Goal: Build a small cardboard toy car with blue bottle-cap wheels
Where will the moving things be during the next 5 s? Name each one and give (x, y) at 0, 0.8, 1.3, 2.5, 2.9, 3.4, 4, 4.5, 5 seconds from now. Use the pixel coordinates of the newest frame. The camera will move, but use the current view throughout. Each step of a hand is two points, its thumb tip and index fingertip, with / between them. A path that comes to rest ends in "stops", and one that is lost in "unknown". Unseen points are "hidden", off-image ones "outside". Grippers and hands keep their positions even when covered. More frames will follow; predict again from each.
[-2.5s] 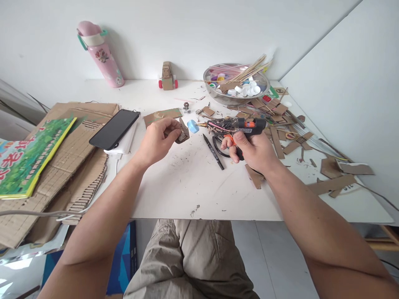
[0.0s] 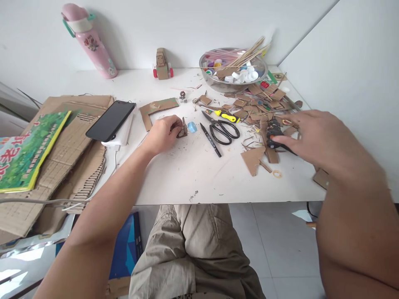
blue bottle cap: (192, 127) (190, 130) (190, 130) (189, 130) (190, 132) (193, 133) (195, 133) (191, 135) (191, 138)
left hand: (177, 130)/(175, 132) (174, 132)/(175, 133) (173, 131)/(178, 133) (174, 130)/(179, 133) (175, 129)/(182, 132) (177, 130)/(182, 128) (174, 134)/(179, 122) (174, 129)/(181, 120) (172, 130)/(182, 116)
right hand: (266, 134)/(267, 128) (187, 139)/(183, 130) (182, 138)/(184, 129) (179, 138)/(183, 132) (179, 147)/(182, 130) (195, 147)/(190, 127) (191, 141)/(188, 132) (186, 143)/(187, 133) (199, 148)/(196, 133)

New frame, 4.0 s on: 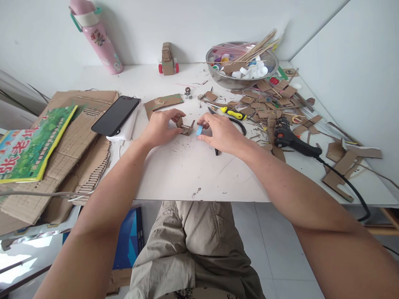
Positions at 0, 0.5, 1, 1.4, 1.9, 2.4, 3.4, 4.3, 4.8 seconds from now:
blue bottle cap: (199, 130) (195, 132) (195, 135) (195, 135) (194, 135) (192, 136) (179, 136) (178, 133) (177, 129)
small cardboard car chassis with axle: (186, 127) (187, 125) (187, 126) (188, 125) (188, 126) (190, 124) (192, 131) stops
left hand: (178, 130)/(183, 118) (178, 126)/(185, 116) (176, 126)/(187, 112) (187, 125)/(192, 127) (186, 126)/(192, 127) (184, 127)/(192, 127) (179, 126)/(185, 124) (176, 140)/(178, 129) (175, 136)/(177, 127)
right hand: (195, 138)/(193, 128) (189, 140)/(191, 130) (202, 146)/(200, 130) (206, 138)/(202, 132) (213, 104)/(224, 97) (241, 94)/(237, 100) (197, 132)/(194, 126) (197, 133)/(200, 130) (197, 134)/(198, 136)

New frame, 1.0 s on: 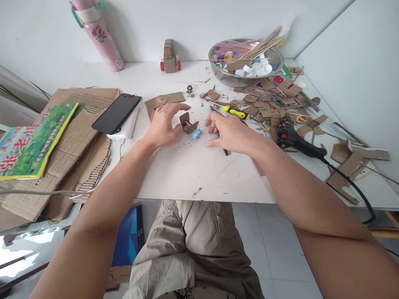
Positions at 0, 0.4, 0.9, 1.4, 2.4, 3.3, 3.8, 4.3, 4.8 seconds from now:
blue bottle cap: (196, 134) (196, 134) (196, 135) (194, 135) (180, 135) (179, 132) (178, 128) stops
small cardboard car chassis with axle: (188, 125) (190, 124) (190, 125) (192, 123) (193, 130) stops
left hand: (177, 125)/(189, 110) (189, 124)/(193, 126) (187, 125)/(193, 126) (186, 126)/(194, 125) (181, 124)/(186, 123) (177, 138)/(180, 128) (176, 135)/(179, 125) stops
right hand: (204, 145)/(202, 129) (208, 138)/(203, 131) (216, 102)/(227, 95) (244, 93)/(240, 99) (198, 131)/(195, 125) (199, 132)/(201, 129) (198, 133)/(199, 135) stops

